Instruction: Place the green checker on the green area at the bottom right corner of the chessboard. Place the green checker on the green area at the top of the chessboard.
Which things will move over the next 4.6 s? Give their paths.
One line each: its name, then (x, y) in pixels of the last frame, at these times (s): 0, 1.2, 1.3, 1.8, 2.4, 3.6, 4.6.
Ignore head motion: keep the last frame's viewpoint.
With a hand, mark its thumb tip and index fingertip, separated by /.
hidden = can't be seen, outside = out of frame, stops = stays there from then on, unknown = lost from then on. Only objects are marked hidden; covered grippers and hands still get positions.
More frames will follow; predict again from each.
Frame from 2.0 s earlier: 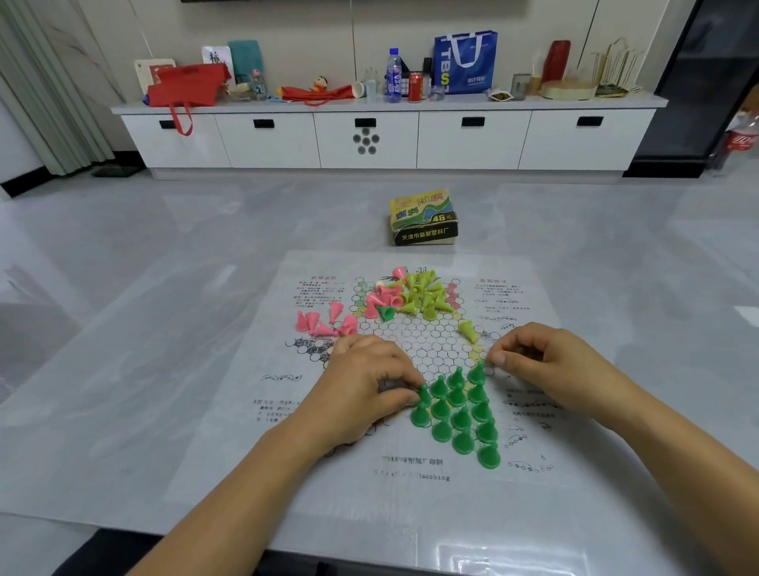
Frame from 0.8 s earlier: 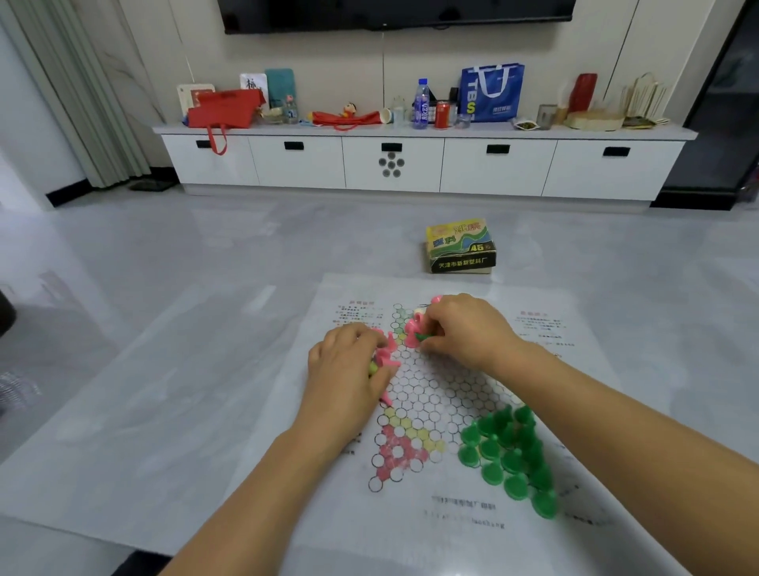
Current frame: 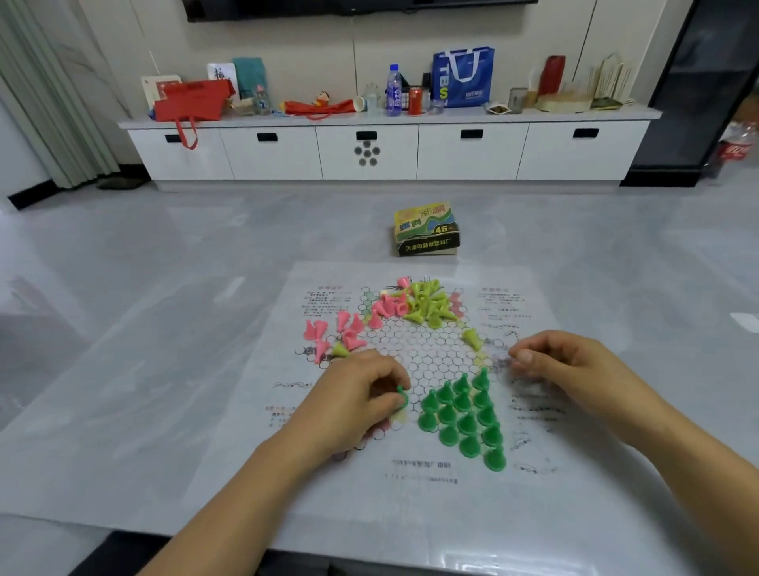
light green cone checker: (472, 338) (472, 338) (472, 338) (472, 338) (472, 338) (462, 281) (457, 277)
pile of pink and light green checkers: (415, 304) (415, 304) (415, 304) (415, 304) (370, 301) (359, 269) (359, 269)
left hand: (406, 387)/(413, 384) (372, 372)/(381, 366) (370, 364)/(376, 359) (375, 344)/(326, 298) (471, 322)/(479, 295) (345, 276)/(350, 275) (373, 294)/(375, 284)
right hand: (511, 351)/(507, 354) (500, 365)/(494, 365) (500, 364)/(495, 366) (506, 364)/(500, 368) (505, 345)/(504, 358) (464, 277)/(459, 272) (473, 279)/(465, 266)

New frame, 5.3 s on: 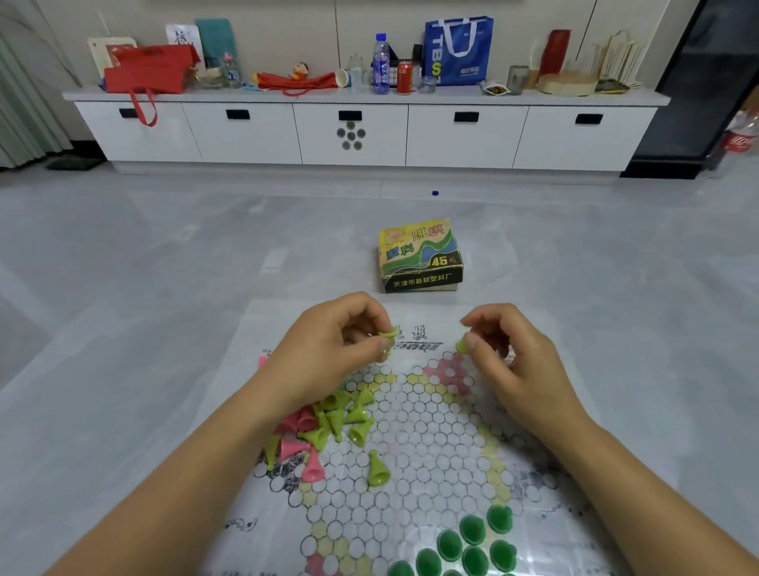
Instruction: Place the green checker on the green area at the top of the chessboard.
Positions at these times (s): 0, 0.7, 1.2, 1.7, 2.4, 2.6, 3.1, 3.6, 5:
light green cone checker: (388, 337) (448, 341) (473, 353) (463, 359) stops
light green cone checker: hidden hidden hidden hidden hidden (397, 348) (450, 354) (469, 382) (467, 380)
left hand: (390, 341)/(392, 334) (419, 356)/(412, 355) (344, 336)/(343, 328) (347, 350)/(349, 346) (386, 359)/(386, 358) (390, 344)/(408, 325) (415, 373)/(419, 355) (380, 359)/(382, 347) (423, 367)/(434, 344)
right hand: (461, 335)/(460, 324) (453, 334)/(456, 333) (480, 346)/(481, 348) (462, 357)/(471, 355) (465, 353)/(476, 344) (458, 346)/(475, 332) (455, 342)/(452, 336) (472, 366)/(468, 372) (452, 345)/(446, 339)

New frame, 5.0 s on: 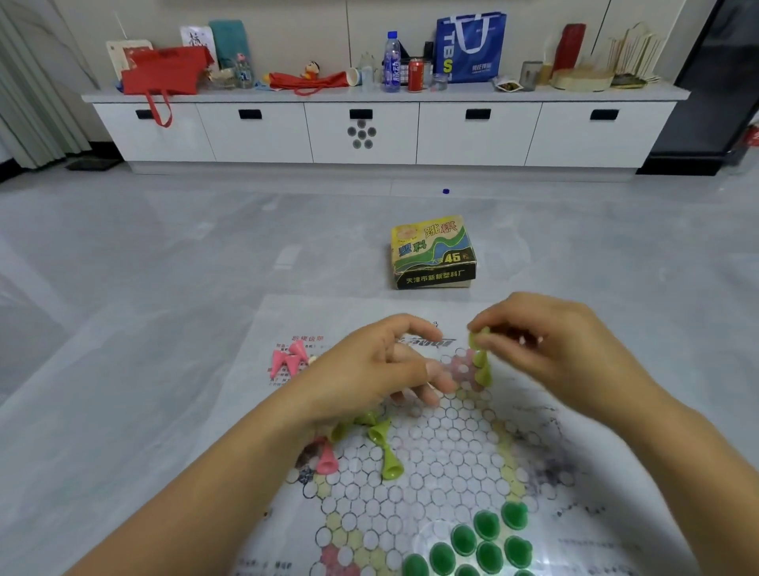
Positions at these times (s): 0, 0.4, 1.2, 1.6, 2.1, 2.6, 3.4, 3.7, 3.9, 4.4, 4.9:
light green cone checker: (478, 338) (493, 385) (483, 393) stops
light green cone checker: (378, 431) (378, 431) (378, 431) (400, 391) (450, 358) (479, 340) (494, 414) (491, 417) stops
light green cone checker: hidden hidden hidden hidden hidden (366, 411) (366, 411) (366, 411) (366, 411) (361, 417) (442, 350)
left hand: (437, 363)/(448, 340) (390, 341)/(388, 324) (386, 430)/(408, 404) (406, 398)/(417, 377) (445, 344)/(463, 372) (404, 334)/(409, 340) (394, 356)/(389, 342) (395, 362)/(388, 345) (395, 369)/(386, 351) (385, 414)/(383, 385) (435, 348)/(441, 339)
right hand: (466, 341)/(460, 335) (493, 369)/(494, 368) (484, 378)/(490, 370) (485, 369)/(491, 360) (453, 382)/(455, 353) (488, 329)/(488, 333) (492, 400)/(493, 403) (484, 402)/(482, 402) (482, 404)/(485, 402) (479, 366)/(488, 358) (434, 375)/(439, 350)

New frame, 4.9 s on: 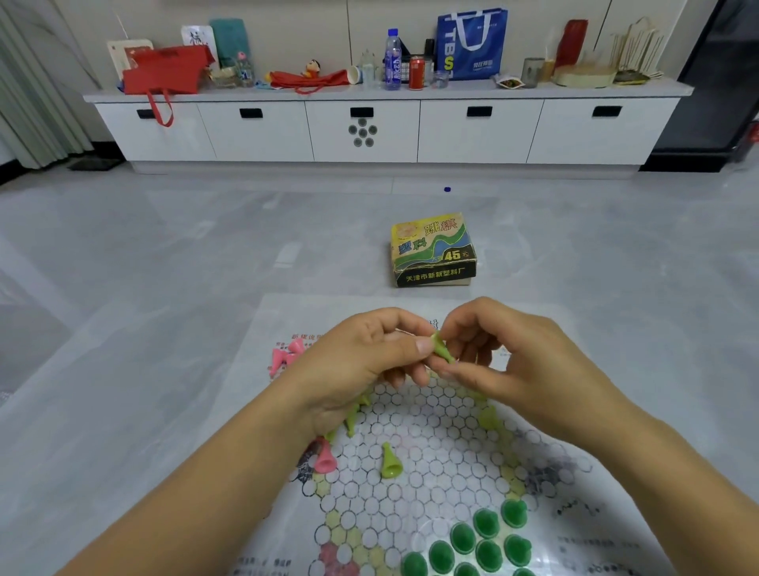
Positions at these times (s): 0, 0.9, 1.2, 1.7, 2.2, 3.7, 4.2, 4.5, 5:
light green cone checker: (441, 348) (446, 341) (451, 342) (459, 343) stops
light green cone checker: hidden hidden hidden hidden hidden (383, 326) (447, 351) stops
left hand: (434, 346)/(440, 337) (374, 335)/(368, 329) (377, 335)/(371, 326) (374, 344)/(364, 333) (374, 348)/(364, 332) (383, 327)/(383, 324) (442, 343)/(454, 337) (444, 355)/(446, 345) (445, 354)/(447, 345)
right hand: (433, 373)/(437, 348) (462, 322)/(452, 314) (440, 325)/(427, 327) (455, 329)/(447, 328) (459, 312)/(453, 307) (516, 310)/(508, 316) (510, 324)/(494, 316) (500, 333)/(479, 323) (498, 332)/(479, 322)

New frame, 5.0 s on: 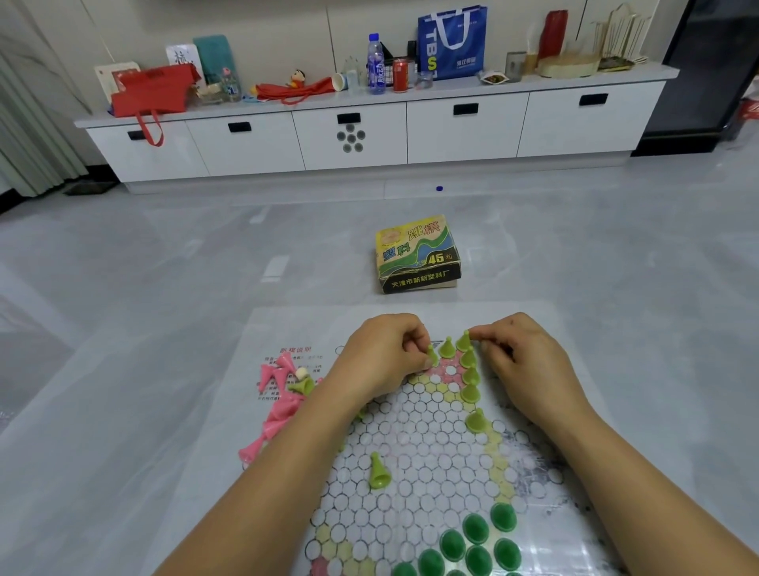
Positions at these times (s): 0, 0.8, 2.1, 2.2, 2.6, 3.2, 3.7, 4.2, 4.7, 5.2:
light green cone checker: hidden hidden hidden hidden hidden (342, 424) (389, 379) (398, 376) stops
left hand: (433, 359)/(433, 350) (371, 410)/(365, 387) (422, 360)/(417, 350) (424, 361)/(418, 351) (379, 339)/(380, 325) (353, 415)/(357, 393) (399, 364)/(404, 356) (405, 371)/(402, 361) (385, 359)/(385, 346) (313, 369)/(306, 366)

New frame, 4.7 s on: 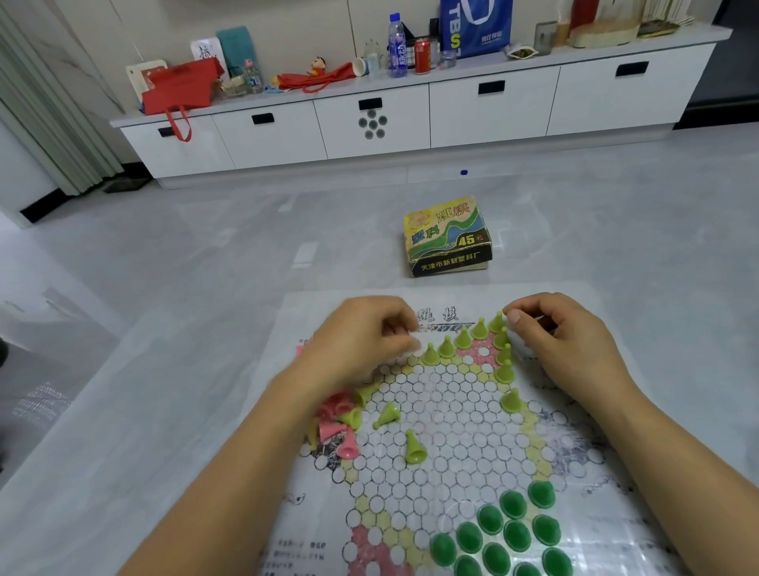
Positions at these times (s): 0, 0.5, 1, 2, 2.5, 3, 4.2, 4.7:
light green cone checker: hidden (337, 366) (359, 350) (476, 373) (479, 364) (480, 361) (482, 350) (484, 350)
left hand: (418, 340)/(417, 327) (347, 350)/(341, 347) (353, 355)/(350, 349) (482, 358)/(461, 359) (468, 381)/(454, 398) (451, 395)/(447, 400) (444, 410)/(463, 397) (338, 332)/(333, 335)

